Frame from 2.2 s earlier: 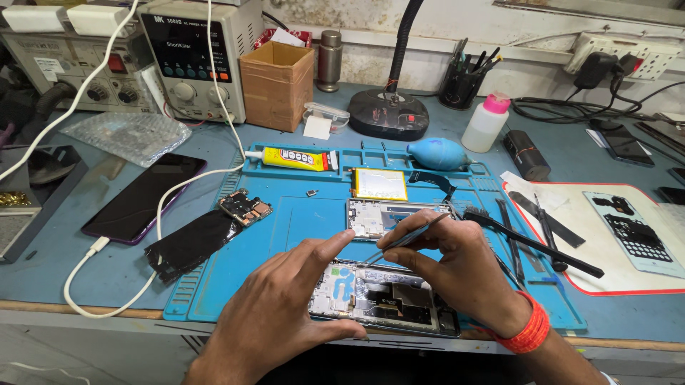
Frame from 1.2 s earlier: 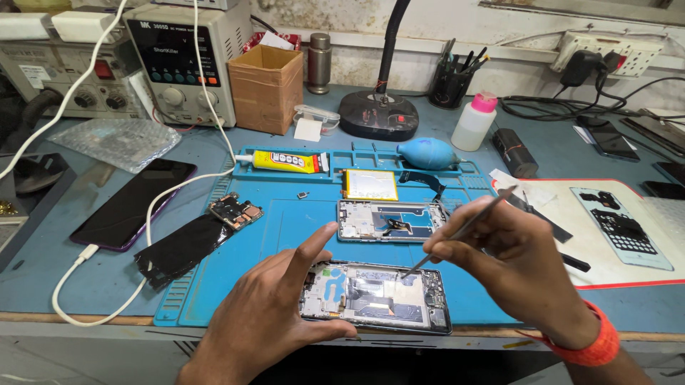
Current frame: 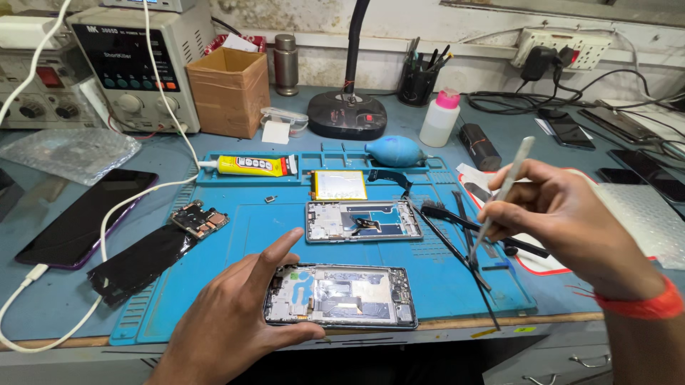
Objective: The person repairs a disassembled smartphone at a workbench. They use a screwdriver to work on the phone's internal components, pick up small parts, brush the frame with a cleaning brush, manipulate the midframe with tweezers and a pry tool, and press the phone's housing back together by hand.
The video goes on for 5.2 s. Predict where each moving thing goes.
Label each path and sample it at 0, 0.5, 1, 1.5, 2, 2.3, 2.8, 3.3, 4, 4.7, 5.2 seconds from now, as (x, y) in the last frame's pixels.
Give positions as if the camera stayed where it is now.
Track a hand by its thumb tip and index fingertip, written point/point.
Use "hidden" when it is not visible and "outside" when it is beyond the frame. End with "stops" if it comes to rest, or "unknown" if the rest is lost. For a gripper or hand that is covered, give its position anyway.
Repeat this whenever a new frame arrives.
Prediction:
silver metal tweezers: (501, 198) (488, 217) (501, 231) (513, 238) (467, 239) (451, 276) stops
black cleaning brush: (482, 228) (482, 228) (482, 228) (482, 228) (482, 228) (482, 228) (482, 228) (482, 228) (450, 206) (463, 198) (499, 210)
long thin black pry tool: (449, 246) (449, 246) (449, 246) (449, 246) (449, 246) (449, 246) (449, 246) (449, 246) (449, 246) (472, 240) (480, 243)
left hand: (322, 334)/(294, 226) (322, 335)/(296, 233) (321, 333)/(296, 236) (322, 332)/(297, 235) (322, 334)/(300, 232) (322, 332)/(298, 233) (318, 317)/(297, 240) outside/(419, 339) outside (284, 303)/(296, 233) (253, 274)/(251, 220)
right hand: (491, 203)/(482, 186) (481, 225)/(488, 208) (490, 239)/(499, 224) (503, 248)/(509, 228) (467, 263)/(459, 251) (427, 268)/(430, 248) (448, 255)/(454, 233) (455, 228)/(471, 217) (450, 215)/(463, 209) (454, 224)/(468, 222) (482, 214)/(496, 212)

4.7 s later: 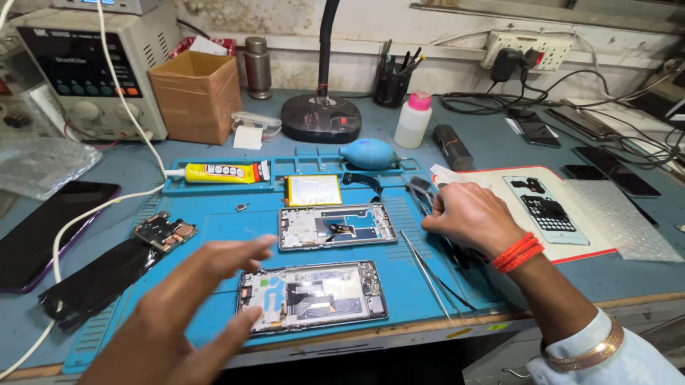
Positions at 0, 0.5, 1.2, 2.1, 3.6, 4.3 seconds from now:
black precision screwdriver: hidden hidden hidden (427, 203) (383, 218) (381, 217)
black cleaning brush: (433, 201) (470, 211) (458, 192) stops
left hand: (259, 313)/(270, 241) (229, 284)/(226, 228) (232, 297)/(228, 241) (280, 342)/(274, 257) (276, 341)/(271, 258) (274, 343)/(268, 259)
right hand: (431, 223)/(445, 221) (457, 212)/(471, 210) (477, 216)/(491, 211) (417, 211)/(427, 157) (372, 222)/(371, 175) (381, 223)/(367, 168)

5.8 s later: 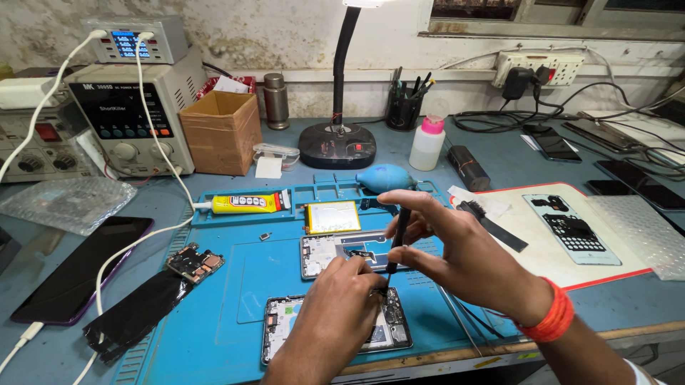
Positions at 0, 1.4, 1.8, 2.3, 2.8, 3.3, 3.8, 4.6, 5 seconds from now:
black precision screwdriver: (398, 242) (400, 242) (399, 240) (398, 241) (412, 238) (411, 265) (412, 266) (406, 281) (414, 268)
left hand: (380, 303)/(383, 290) (381, 302)/(386, 288) (377, 300)/(383, 287) (372, 294)/(379, 283) (379, 293)/(369, 291) (307, 287)/(296, 283) (273, 291)/(255, 298) (281, 287)/(268, 286) (279, 284)/(268, 281)
right hand: (395, 258)/(386, 199) (404, 250)/(390, 198) (400, 250)/(389, 202) (393, 252)/(384, 198) (412, 236)/(412, 179) (408, 271)/(398, 215) (403, 276)/(394, 222) (403, 294)/(374, 248) (411, 272)/(387, 223)

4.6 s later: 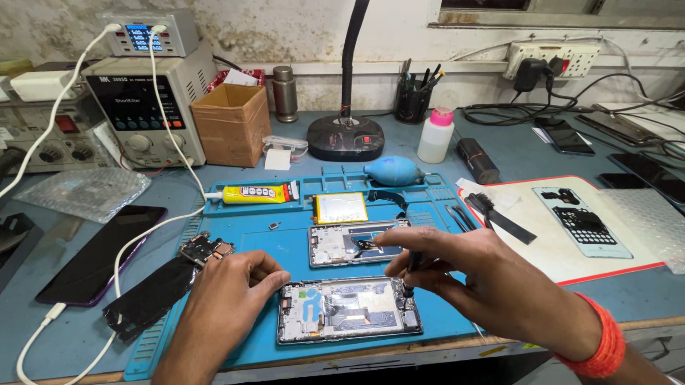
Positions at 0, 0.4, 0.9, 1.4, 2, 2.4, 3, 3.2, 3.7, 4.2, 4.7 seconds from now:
black precision screwdriver: (412, 272) (420, 259) (418, 260) (419, 255) (419, 263) (419, 259) (417, 262) (419, 257) stops
left hand: (289, 277)/(277, 276) (288, 274)/(277, 271) (256, 247)/(258, 240) (253, 233)/(263, 227) (346, 281)/(349, 266) (397, 308)/(404, 297) (400, 313)/(400, 294) stops
right hand: (409, 285)/(381, 238) (417, 263)/(394, 214) (420, 268)/(390, 214) (418, 268)/(395, 210) (420, 277)/(391, 228) (421, 272)/(397, 221) (418, 275)/(386, 216) (422, 265)/(399, 207) (422, 269)/(390, 215) (422, 267)/(401, 223) (422, 266)/(396, 219)

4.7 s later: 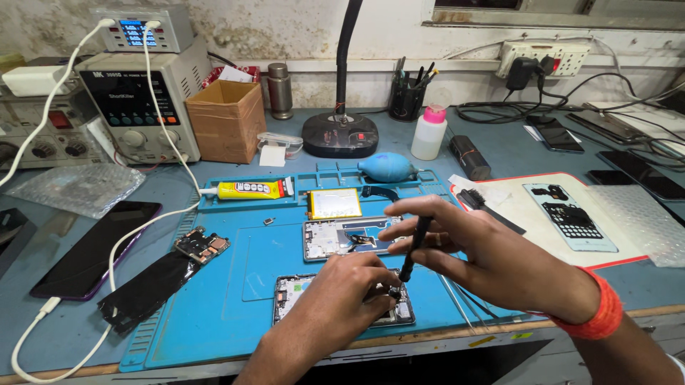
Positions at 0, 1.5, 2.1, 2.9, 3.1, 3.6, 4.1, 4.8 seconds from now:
phone midframe with blue sticker and silver plate: (344, 301) (342, 296) (340, 299) (339, 296) (339, 297) (338, 296) (325, 283) (332, 286)
silver metal tweezers: (456, 297) (456, 297) (456, 297) (456, 297) (456, 297) (456, 297) (456, 297) (462, 270)
black precision screwdriver: (413, 251) (449, 215) (477, 217) (455, 238) (447, 243) (453, 223) (440, 230) (440, 230)
left hand: (394, 306)/(398, 288) (375, 283)/(371, 277) (247, 238)/(242, 232) (387, 323)/(375, 273) (388, 325)/(377, 274) (382, 328)/(376, 281) (347, 315)/(343, 270) (328, 319)/(319, 253)
right hand: (414, 260)/(389, 214) (448, 221)/(468, 165) (477, 216)/(507, 180) (462, 231)/(477, 191) (451, 240)/(462, 207) (462, 235)/(455, 219) (429, 271)/(446, 259) (450, 251)/(451, 250)

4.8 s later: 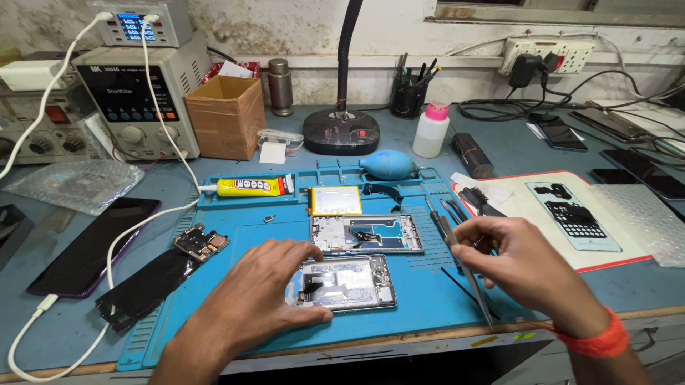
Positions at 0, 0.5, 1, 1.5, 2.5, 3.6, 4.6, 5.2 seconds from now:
phone midframe with blue sticker and silver plate: (332, 284) (338, 296) (337, 286) (359, 320) (348, 313) stops
silver metal tweezers: (467, 269) (494, 250) (496, 263) (492, 290) (465, 305) (445, 266) stops
left hand: (328, 318)/(319, 251) (320, 329)/(321, 266) (320, 320)/(315, 254) (330, 349)/(349, 264) (409, 322)/(411, 309) (399, 369)/(375, 347) stops
right hand: (452, 249)/(452, 249) (524, 237)/(511, 238) (529, 250)/(517, 245) (525, 281)/(513, 275) (481, 296)/(489, 279) (442, 266)/(443, 250) stops

